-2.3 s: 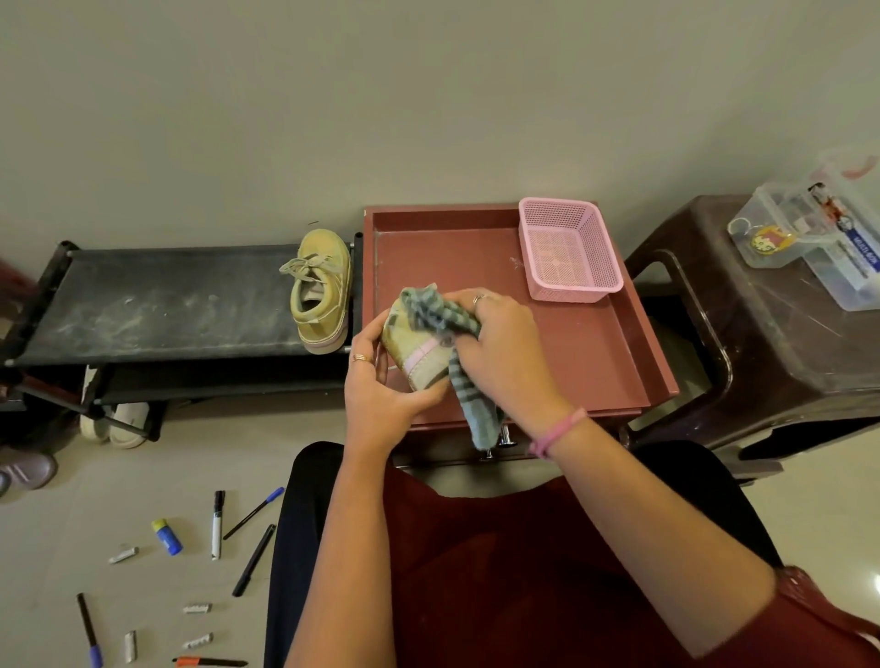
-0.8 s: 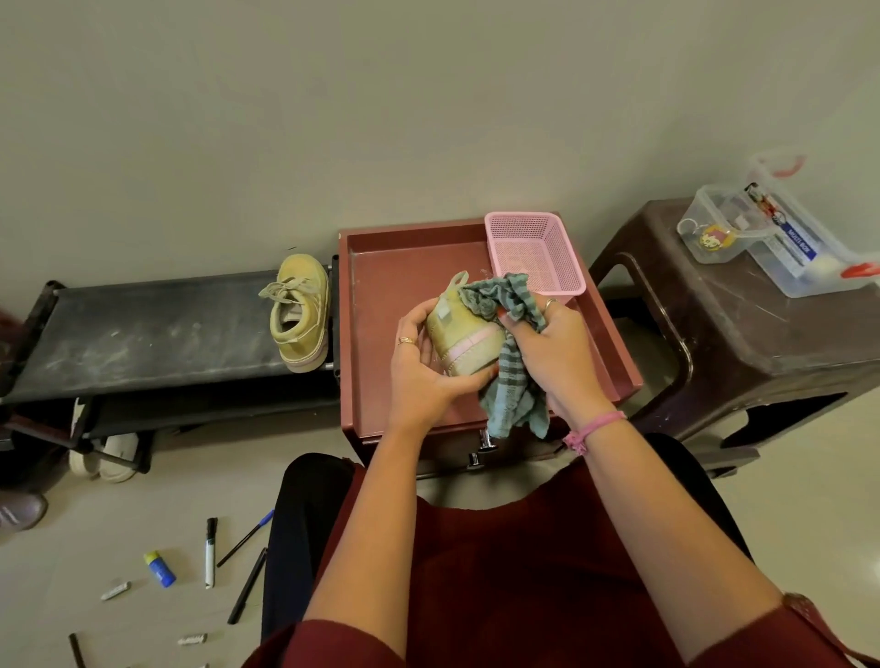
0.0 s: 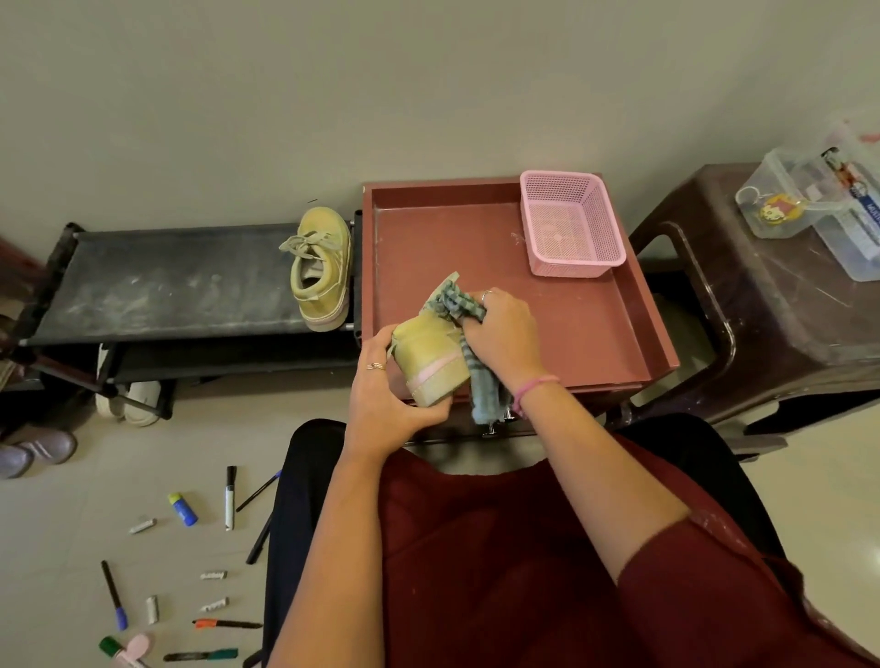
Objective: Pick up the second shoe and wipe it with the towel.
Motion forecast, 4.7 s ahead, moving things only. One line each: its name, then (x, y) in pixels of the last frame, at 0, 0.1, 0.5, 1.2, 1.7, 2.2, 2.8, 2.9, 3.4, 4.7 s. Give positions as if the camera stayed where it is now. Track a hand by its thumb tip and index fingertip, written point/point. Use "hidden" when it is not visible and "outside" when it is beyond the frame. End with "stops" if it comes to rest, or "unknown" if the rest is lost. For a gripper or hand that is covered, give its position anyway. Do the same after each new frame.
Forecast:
yellow lace-up sneaker: (433, 347) (425, 348) (429, 349) (433, 349) (431, 345) (433, 344) (422, 339) (430, 347) (435, 330) (453, 328)
green checked towel: (472, 339) (460, 337) (463, 328) (472, 339) (476, 353) (474, 358) (447, 359) (481, 351) (438, 385) (438, 383)
left hand: (448, 399)/(409, 327) (441, 400)/(406, 327) (442, 403)/(408, 332) (447, 402)/(406, 334) (449, 390)/(405, 325) (446, 390)/(397, 334) (446, 387)/(392, 334) (444, 389)/(390, 336) (440, 397)/(386, 329) (448, 406)/(408, 333)
right hand: (467, 316)/(469, 322) (460, 318)/(458, 321) (461, 308)/(457, 312) (481, 326)/(471, 322) (482, 327)/(474, 328) (493, 357)/(480, 326) (476, 361)/(456, 327) (496, 344)/(480, 320) (457, 377)/(432, 341) (454, 368)/(433, 337)

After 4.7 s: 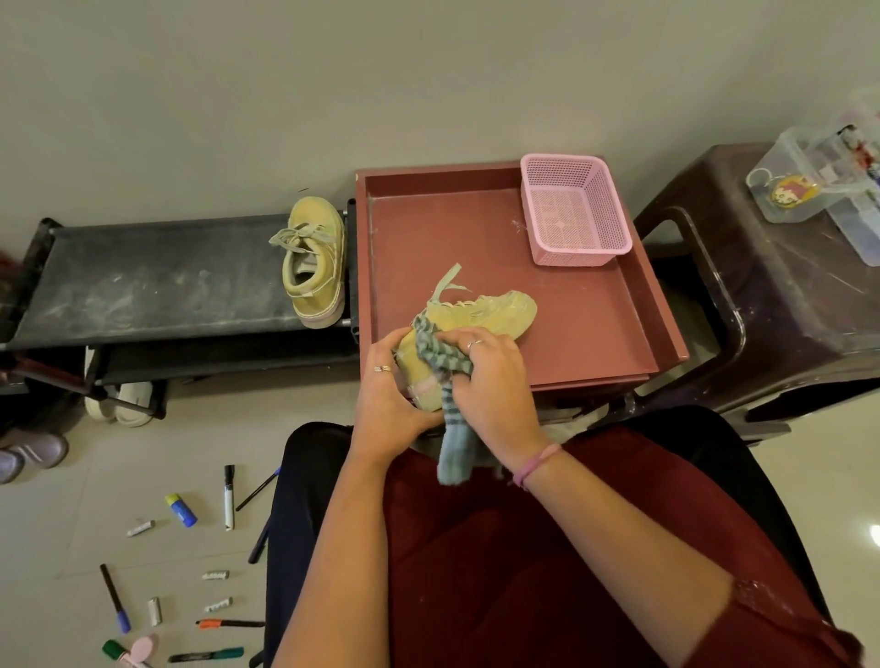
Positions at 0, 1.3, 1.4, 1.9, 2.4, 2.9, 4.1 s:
yellow lace-up sneaker: (462, 326) (467, 323) (455, 350) (455, 336) (457, 336) (454, 340) (456, 350)
green checked towel: (448, 386) (475, 370) (502, 343) (482, 389) (519, 315) (494, 338) (476, 344)
left hand: (458, 408)/(415, 333) (456, 404)/(420, 333) (450, 411)/(416, 340) (451, 402)/(412, 333) (452, 400)/(411, 332) (447, 409)/(416, 334) (457, 412)/(434, 336)
right hand: (464, 369)/(441, 337) (501, 359)/(477, 326) (523, 329)/(510, 310) (502, 373)/(488, 336) (544, 302)/(529, 298) (519, 319)/(504, 297) (495, 325)/(478, 303)

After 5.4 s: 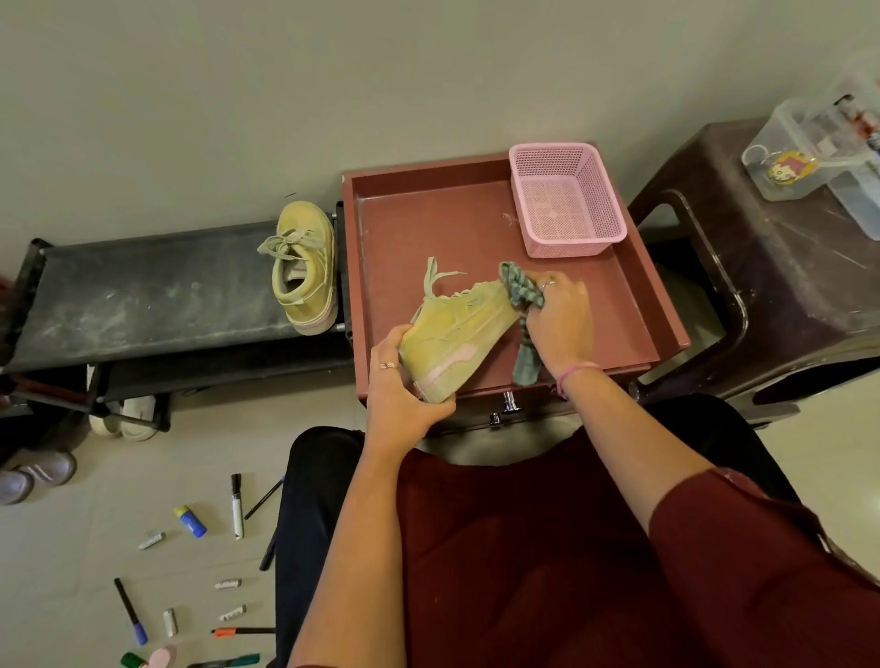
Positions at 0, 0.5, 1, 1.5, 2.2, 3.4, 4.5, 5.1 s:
yellow lace-up sneaker: (457, 333) (452, 318) (449, 333) (461, 331) (468, 320) (469, 315) (455, 330) (469, 333)
green checked towel: (523, 310) (460, 387) (509, 303) (499, 346) (504, 319) (452, 357) (480, 307) (539, 303)
left hand: (453, 402)/(414, 333) (456, 390)/(406, 332) (451, 398)/(411, 339) (440, 398)/(404, 329) (462, 375)/(409, 312) (453, 368)/(404, 332) (456, 374)/(404, 323) (455, 390)/(414, 331)
right hand: (543, 303)/(532, 281) (488, 387)/(459, 343) (528, 300)/(511, 274) (522, 348)/(502, 310) (523, 326)/(507, 292) (469, 347)/(447, 315) (501, 316)/(488, 289) (560, 295)/(550, 273)

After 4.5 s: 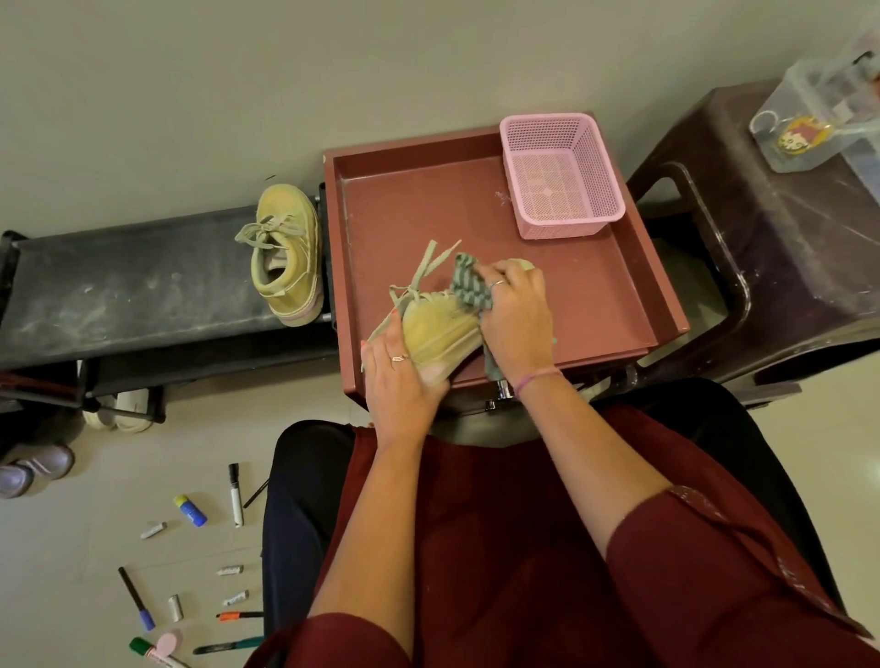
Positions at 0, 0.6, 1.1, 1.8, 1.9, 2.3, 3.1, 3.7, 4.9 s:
yellow lace-up sneaker: (450, 325) (464, 328) (456, 321) (449, 311) (454, 311) (452, 315) (455, 325) (455, 335) (445, 349)
green checked towel: (476, 300) (539, 295) (505, 301) (500, 311) (522, 285) (488, 329) (484, 320) (542, 330) (582, 398)
left hand: (451, 371)/(396, 318) (450, 387)/(406, 327) (450, 380)/(404, 324) (446, 371)/(397, 318) (445, 373)/(397, 318) (448, 373)/(399, 321) (458, 379)/(413, 330) (437, 382)/(399, 325) (462, 356)/(439, 363)
right hand: (498, 310)/(484, 281) (561, 286)/(551, 263) (528, 301)/(513, 269) (525, 312)/(516, 280) (544, 278)/(535, 255) (509, 330)/(492, 298) (500, 336)/(488, 292) (519, 315)/(538, 285) (560, 373)/(578, 345)

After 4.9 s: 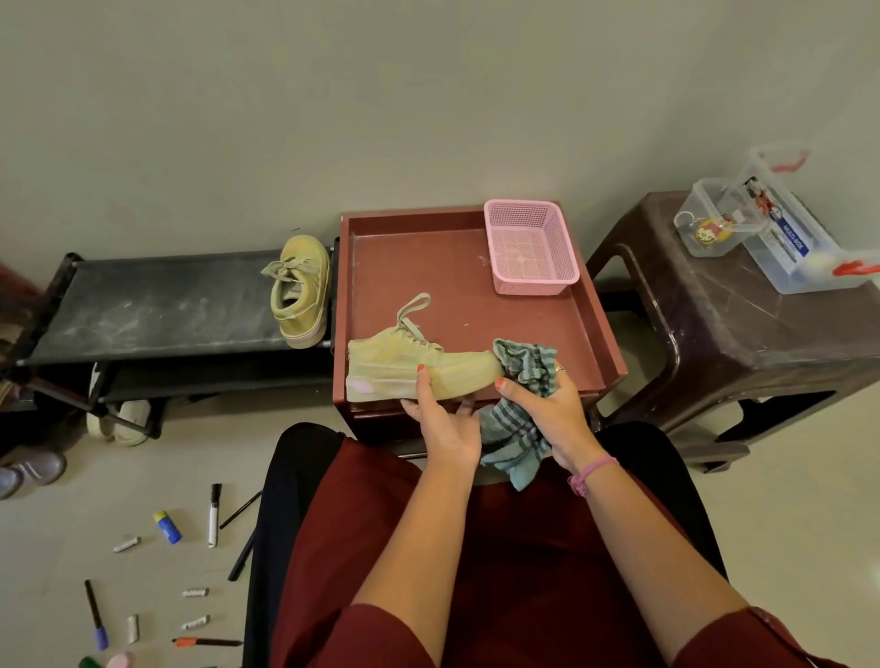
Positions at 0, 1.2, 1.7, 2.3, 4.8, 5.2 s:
yellow lace-up sneaker: (417, 368) (385, 351) (385, 346) hidden hidden (382, 350)
green checked towel: (518, 406) (400, 422) (400, 416) hidden (431, 411) (383, 409)
left hand: (428, 371)/(412, 382) (363, 365)/(417, 363) (354, 373)/(407, 371) unknown
right hand: (501, 385)/(517, 365) (410, 414)/(384, 402) (420, 412)/(391, 392) unknown

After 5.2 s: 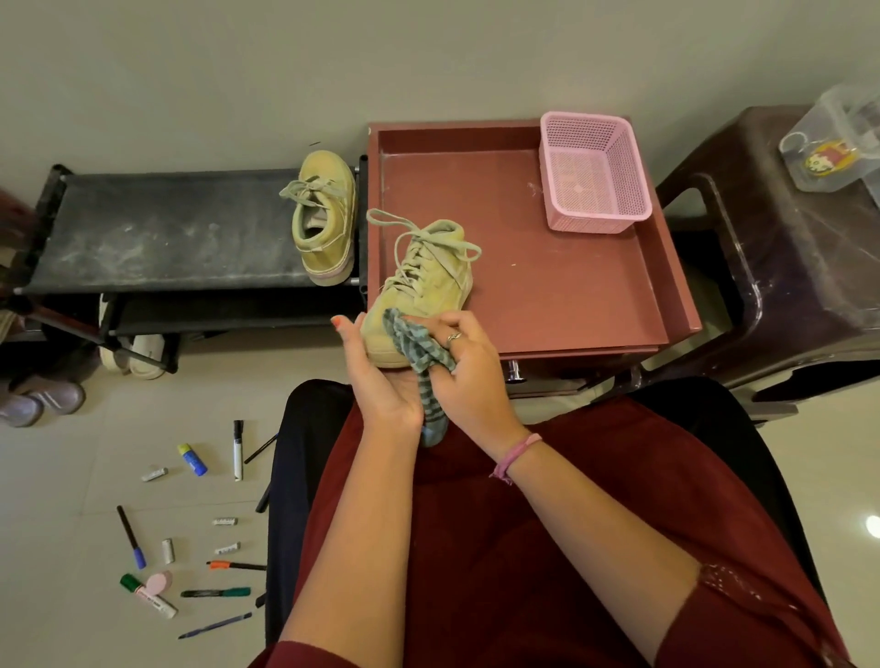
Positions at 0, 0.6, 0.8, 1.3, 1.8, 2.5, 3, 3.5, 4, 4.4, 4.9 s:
yellow lace-up sneaker: (422, 291) (426, 291) (436, 295) (435, 290) (438, 293) (445, 284) (436, 284) (436, 288) (436, 287) (430, 287) (423, 285)
green checked towel: (424, 361) (429, 353) (446, 360) (457, 338) (497, 309) (465, 335) (470, 269) (474, 316) (472, 310) (486, 285) (456, 294)
left hand: (353, 317)/(390, 308) (395, 326)/(397, 320) (400, 324)/(409, 322) (396, 309)/(400, 313) (405, 323)/(409, 321) (454, 332)/(396, 315) (450, 323)/(396, 300) (451, 337)/(399, 309) (444, 337)/(395, 311) (431, 336)/(385, 318) (425, 334)/(387, 321)
right hand: (440, 361)/(417, 323) (447, 337)/(427, 316) (466, 356)/(435, 315) (469, 332)/(455, 316) (512, 295)/(504, 294) (488, 320)/(465, 297) (490, 269)/(475, 235) (495, 300)/(479, 275) (492, 303)/(471, 270) (507, 282)/(500, 267) (475, 297)/(460, 277)

